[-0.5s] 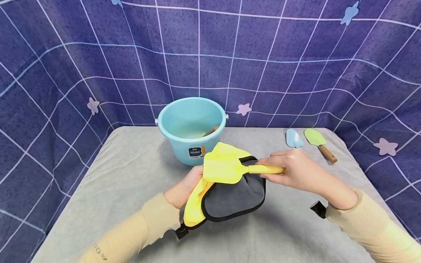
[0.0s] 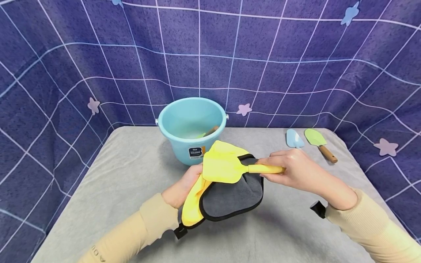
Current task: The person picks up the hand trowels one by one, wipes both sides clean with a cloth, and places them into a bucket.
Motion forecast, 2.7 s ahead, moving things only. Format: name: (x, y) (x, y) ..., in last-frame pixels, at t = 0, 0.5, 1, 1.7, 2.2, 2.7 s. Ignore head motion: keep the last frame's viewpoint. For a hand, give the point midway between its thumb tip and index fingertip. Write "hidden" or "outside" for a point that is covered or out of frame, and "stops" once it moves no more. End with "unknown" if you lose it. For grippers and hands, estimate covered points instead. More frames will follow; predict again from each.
yellow and gray cleaning cloth: hidden (216, 187) (206, 184) (192, 182) (185, 183) (179, 185)
yellow hand trowel: (240, 169) (242, 169) (244, 168) (245, 170) (245, 172) (247, 174)
right hand: (254, 170) (256, 170) (258, 171) (259, 173) (259, 174) (261, 176)

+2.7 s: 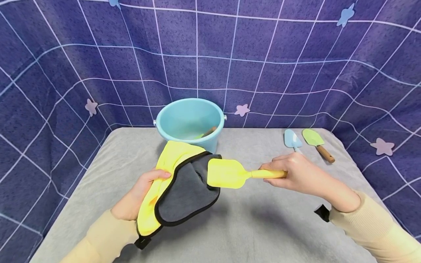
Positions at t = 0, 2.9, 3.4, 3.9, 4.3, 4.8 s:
yellow and gray cleaning cloth: (177, 186) hidden hidden (211, 192) (207, 191) (207, 191)
yellow hand trowel: (245, 175) (236, 175) (236, 174) (236, 174) (237, 172) (239, 173)

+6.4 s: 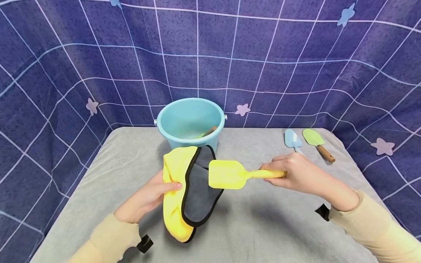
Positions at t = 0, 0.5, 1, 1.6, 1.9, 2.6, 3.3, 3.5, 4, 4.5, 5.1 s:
yellow and gray cleaning cloth: (190, 191) (178, 186) (175, 186) (171, 176) (175, 170) (182, 173) (180, 175) (180, 174) (177, 172) (172, 170) (170, 169)
yellow hand trowel: (245, 175) (247, 175) (249, 173) (250, 165) (246, 157) (232, 132) (217, 118) (212, 118) (203, 123) (197, 128) (196, 132)
left hand: (180, 179) (169, 178) (162, 181) (157, 181) (160, 180) (165, 176) (171, 175) (173, 172) (171, 172) (168, 169) (166, 169)
right hand: (259, 176) (259, 176) (262, 175) (263, 170) (260, 162) (245, 138) (228, 122) (223, 120) (210, 123) (201, 126) (196, 131)

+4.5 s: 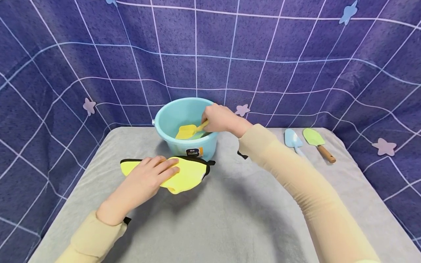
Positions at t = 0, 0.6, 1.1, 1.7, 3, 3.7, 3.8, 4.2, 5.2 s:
right hand: (200, 127) (195, 133) (197, 133) (198, 130) (248, 128) (275, 143) (276, 146) (285, 151) (298, 154)

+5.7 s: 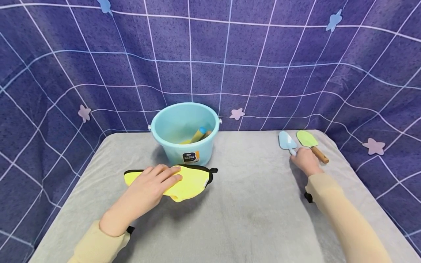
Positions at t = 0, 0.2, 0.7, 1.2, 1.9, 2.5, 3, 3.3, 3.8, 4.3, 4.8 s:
yellow and gray cleaning cloth: (173, 181) (172, 181) (173, 181) (174, 181) (178, 179) (177, 172) (180, 168) (186, 166) (196, 165) (205, 161) (208, 162)
light blue hand trowel: (291, 150) (292, 149) (294, 150) (296, 149) (295, 148) (287, 149) (272, 155) (263, 161) (250, 167) (239, 173) (243, 173)
left hand: (168, 179) (167, 179) (167, 179) (167, 180) (165, 179) (162, 171) (164, 166) (168, 164) (185, 159) (198, 157) (206, 160)
right hand: (292, 158) (293, 157) (295, 156) (297, 156) (301, 156) (295, 155) (284, 162) (277, 166) (262, 171) (252, 176) (249, 176)

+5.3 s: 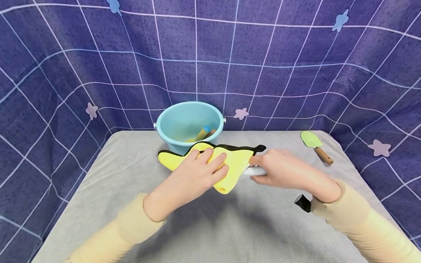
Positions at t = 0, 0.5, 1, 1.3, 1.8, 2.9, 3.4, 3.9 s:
yellow and gray cleaning cloth: (212, 164) (211, 169) (208, 170) (204, 171) (195, 172) (177, 176) (179, 164) (201, 161)
left hand: (212, 166) (212, 171) (208, 173) (204, 173) (194, 173) (175, 175) (176, 163) (200, 158)
right hand: (251, 176) (248, 180) (252, 181) (256, 181) (260, 182) (263, 181) (263, 182) (258, 183)

